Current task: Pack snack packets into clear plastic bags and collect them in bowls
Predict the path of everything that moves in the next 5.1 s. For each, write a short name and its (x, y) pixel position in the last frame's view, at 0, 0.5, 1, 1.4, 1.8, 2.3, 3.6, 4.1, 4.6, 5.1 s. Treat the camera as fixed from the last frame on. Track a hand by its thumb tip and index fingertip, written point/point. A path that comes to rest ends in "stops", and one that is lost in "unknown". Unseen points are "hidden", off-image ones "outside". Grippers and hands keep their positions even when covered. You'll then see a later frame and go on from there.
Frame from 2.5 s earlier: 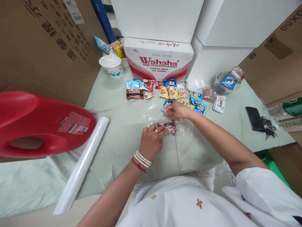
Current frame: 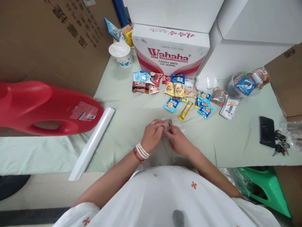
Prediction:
dark brown snack packet in clear plastic: (167, 126) (168, 126) (160, 121) (161, 124) (213, 117) (215, 116) stops
round white paper bowl: (121, 54) (121, 54) (121, 54) (121, 54) (121, 54) (119, 52) (144, 121) (145, 123) (156, 123) (163, 124)
crumpled plastic wad: (120, 50) (120, 50) (120, 50) (120, 50) (120, 50) hidden (143, 120) (144, 123) (156, 123) (158, 125)
blue cracker packet: (204, 99) (204, 99) (204, 99) (204, 99) (204, 99) (204, 99) (202, 98) (175, 98) stops
blue cracker packet: (206, 111) (206, 111) (206, 111) (206, 111) (206, 111) (206, 111) (206, 111) (206, 111) (181, 100) (180, 103)
left hand: (162, 127)/(168, 127) (166, 130)/(170, 129) (161, 132)/(163, 126) (153, 126)/(152, 123) (132, 120)/(130, 120) (135, 62)/(126, 53) (140, 135)/(145, 131) (141, 138)/(145, 134) (150, 137)/(157, 135) (155, 137)/(164, 135)
right hand: (168, 137)/(160, 134) (183, 130)/(182, 127) (161, 119)/(160, 122) (167, 129)/(162, 122) (220, 114)/(215, 110) (234, 124)/(236, 116) (188, 102)/(199, 99) (178, 101)/(189, 96) (175, 102)/(175, 97) (161, 132)/(160, 123)

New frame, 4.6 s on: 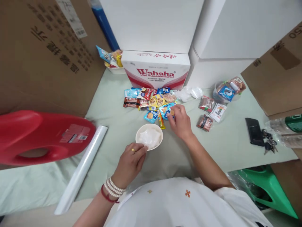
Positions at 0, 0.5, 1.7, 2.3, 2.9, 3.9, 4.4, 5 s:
dark brown snack packet in clear plastic: (205, 123) (205, 123) (203, 120) (181, 137) (177, 137) (173, 134) (174, 132) (180, 130)
round white paper bowl: (149, 137) (156, 137) (169, 138) (179, 136) (177, 136) (175, 133) (178, 131) (176, 134)
left hand: (144, 152)/(150, 149) (149, 151)/(157, 148) (158, 151)/(165, 150) (173, 148)/(183, 145) (170, 146)/(179, 143) (170, 147)/(177, 145) (165, 142)/(170, 134) (167, 143)/(172, 141)
right hand: (164, 115)/(165, 110) (155, 145)/(153, 136) (205, 118)/(205, 124) (179, 137)/(178, 136) (174, 138)/(170, 137) (176, 134)/(174, 129) (176, 133)/(175, 131) (184, 134)/(184, 131)

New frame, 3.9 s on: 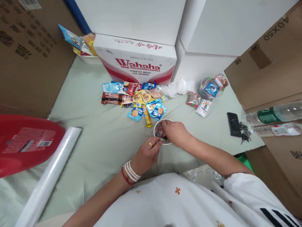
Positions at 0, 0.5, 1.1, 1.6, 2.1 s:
dark brown snack packet in clear plastic: (161, 132) (162, 130) (167, 129) (182, 100) (185, 101)
round white paper bowl: (163, 131) (166, 129) (164, 132) (170, 134) (198, 131)
left hand: (157, 146)/(164, 143) (153, 141)/(157, 132) (154, 142)/(160, 140) (161, 146)/(167, 145) (168, 145)/(176, 139)
right hand: (163, 131)/(162, 127) (164, 131)/(164, 129) (171, 132)/(172, 128) (183, 98)/(189, 98) (209, 145)/(203, 143)

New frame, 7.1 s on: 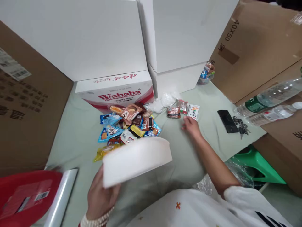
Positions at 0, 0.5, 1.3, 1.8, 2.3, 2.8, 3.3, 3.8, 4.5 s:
dark brown snack packet in clear plastic: (173, 112) (171, 112) (159, 153) (159, 153) (159, 153) (159, 153) (159, 153) (159, 153) hidden
square white bowl: (137, 161) (155, 163) (161, 157) (161, 157) (162, 157) (160, 159) (161, 161) (162, 160) (162, 158)
wrapped red and green snack packet: (184, 107) (184, 107) (180, 103) (179, 105) (153, 162) (149, 163) (156, 167) (152, 161) (158, 163)
wrapped white snack packet: (193, 112) (193, 112) (193, 112) (193, 112) (193, 112) (193, 112) (192, 112) (189, 133) (168, 147)
left hand: (116, 171)/(120, 162) (142, 187)/(149, 182) (132, 183)/(136, 176) (135, 177)/(140, 172) (140, 158)/(141, 155) (144, 165)/(146, 158) (152, 170)/(158, 162) (160, 169)/(167, 161) (151, 167)/(148, 154)
right hand: (183, 116)/(184, 118) (171, 111)/(174, 111) (182, 106)/(186, 106) (182, 106)/(183, 100) (159, 160)/(149, 148) (153, 160)/(147, 152) (193, 111)/(196, 112) (192, 130)/(190, 128) (177, 142)/(175, 136)

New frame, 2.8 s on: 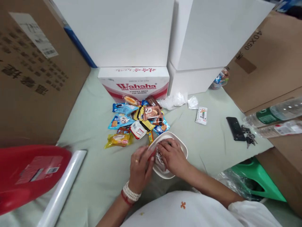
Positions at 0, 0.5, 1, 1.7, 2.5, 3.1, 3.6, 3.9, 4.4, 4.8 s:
square white bowl: (168, 154) (170, 156) (170, 156) (170, 154) (192, 123) (205, 104) stops
wrapped red and green snack packet: (158, 156) (165, 161) (161, 155) (166, 158) hidden hidden (199, 103) stops
wrapped white snack packet: (201, 115) (202, 115) (200, 134) (176, 144) (198, 119) (211, 104) stops
clear plastic bag: hidden hidden hidden hidden hidden (197, 97) (168, 145) (160, 146) (160, 144) (166, 144)
left hand: (152, 158)/(155, 151) (160, 163)/(167, 157) (167, 164)/(174, 158) (159, 161)/(155, 148) (159, 164)/(160, 163) (137, 178)/(138, 176) (165, 153)/(160, 145) (158, 149)/(160, 149) (152, 149)/(155, 153) (148, 154)/(144, 148)
right hand: (161, 154)/(156, 146) (202, 114)/(205, 116) (203, 131)/(199, 129) (186, 141)/(184, 135) unknown

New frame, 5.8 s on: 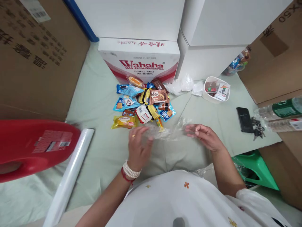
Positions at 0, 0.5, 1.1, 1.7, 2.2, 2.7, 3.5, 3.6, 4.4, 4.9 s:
clear plastic bag: (170, 131) (190, 131) (168, 138) (164, 130) (170, 150) (179, 150) (183, 152) (182, 151) (184, 156) (184, 156)
brown Q cake packet: (158, 96) (158, 96) (158, 96) (158, 96) (158, 96) (158, 96) (158, 96) (158, 96) (181, 150) (178, 143)
left hand: (153, 136)/(149, 129) (179, 139)/(177, 142) (161, 131)/(160, 136) (165, 135)/(167, 137) (145, 138)/(144, 141) (155, 155)/(163, 156) (160, 149)/(165, 139) (162, 151)/(164, 138) (165, 155)/(165, 139) (157, 153)/(158, 141)
right hand: (196, 133)/(197, 135) (206, 121)/(206, 123) (181, 121)/(181, 120) (167, 138)/(166, 139) (193, 131)/(192, 135) (190, 137)/(186, 134) (194, 117)/(191, 117) (182, 111)/(180, 108) (181, 141)/(177, 141) (179, 138)/(177, 137)

